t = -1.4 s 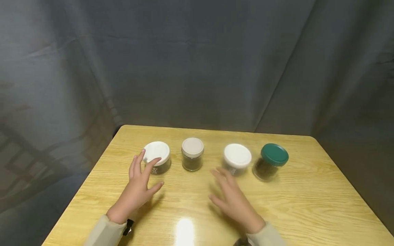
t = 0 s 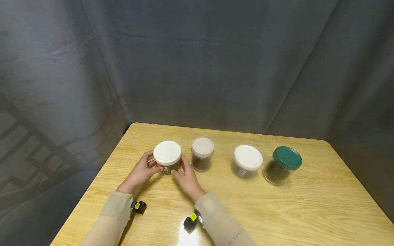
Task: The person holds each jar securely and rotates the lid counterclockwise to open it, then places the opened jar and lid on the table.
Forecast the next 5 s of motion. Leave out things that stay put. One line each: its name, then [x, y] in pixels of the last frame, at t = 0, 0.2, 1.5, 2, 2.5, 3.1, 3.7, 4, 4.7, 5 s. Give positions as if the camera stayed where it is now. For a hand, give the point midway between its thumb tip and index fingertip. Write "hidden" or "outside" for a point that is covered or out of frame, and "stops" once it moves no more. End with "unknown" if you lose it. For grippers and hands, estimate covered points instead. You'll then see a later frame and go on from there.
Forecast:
short clear plastic jar with dark contents: [168, 164] [168, 165] [176, 186] [182, 191] stops
white screw lid: [167, 152] [168, 153] [176, 173] [182, 178] stops
left hand: [160, 161] [161, 161] [170, 179] [174, 183] [175, 176] [173, 177] [176, 175] [176, 176] [172, 178] [174, 174]
right hand: [177, 163] [177, 163] [184, 184] [190, 185] stops

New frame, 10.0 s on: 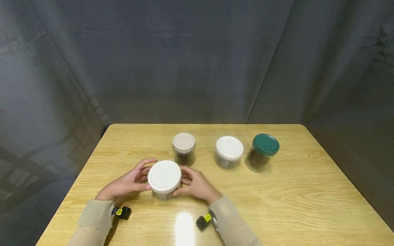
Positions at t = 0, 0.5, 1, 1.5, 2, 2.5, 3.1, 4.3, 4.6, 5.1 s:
short clear plastic jar with dark contents: [165, 190] [165, 190] [165, 190] [165, 190] [165, 190] [166, 190] [166, 190] [165, 181] [164, 180] [162, 173]
white screw lid: [164, 176] [165, 175] [164, 176] [164, 175] [164, 175] [165, 175] [165, 174] [153, 156] [145, 155] [133, 161]
left hand: [155, 175] [157, 176] [157, 176] [157, 176] [164, 183] [167, 190] [167, 187] [147, 157] [136, 151] [123, 153]

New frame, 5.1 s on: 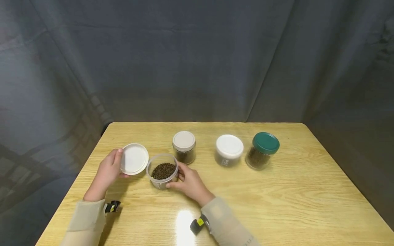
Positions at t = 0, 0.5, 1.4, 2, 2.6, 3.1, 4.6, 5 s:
short clear plastic jar with dark contents: [163, 172] [160, 164] [157, 157] [155, 152] stops
white screw lid: [134, 159] [131, 168] [137, 180] [150, 182] stops
left hand: [123, 152] [122, 157] [132, 169] [143, 173] [144, 176] [144, 177] [146, 172] [158, 172]
right hand: [171, 175] [167, 166] [165, 158] [166, 156] [166, 156] [165, 156] [170, 163] [183, 165]

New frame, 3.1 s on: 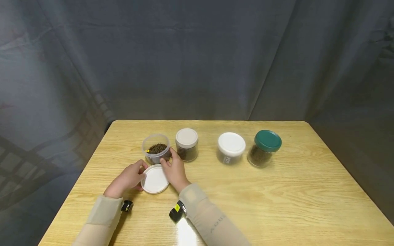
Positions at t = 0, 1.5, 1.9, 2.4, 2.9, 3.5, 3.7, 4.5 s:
narrow clear jar with dark contents: [187, 150] [187, 150] [187, 150] [187, 150] [187, 151] [189, 152] [190, 153] [193, 159]
beige screw lid: [187, 137] [187, 137] [187, 137] [187, 137] [187, 137] [188, 138] [190, 139] [193, 145]
left hand: [147, 175] [148, 169] [160, 169] [177, 155] [181, 145] [184, 144] [186, 145] [189, 153]
right hand: [167, 153] [172, 160] [185, 163] [198, 153] [197, 147] [197, 148] [198, 149] [200, 156]

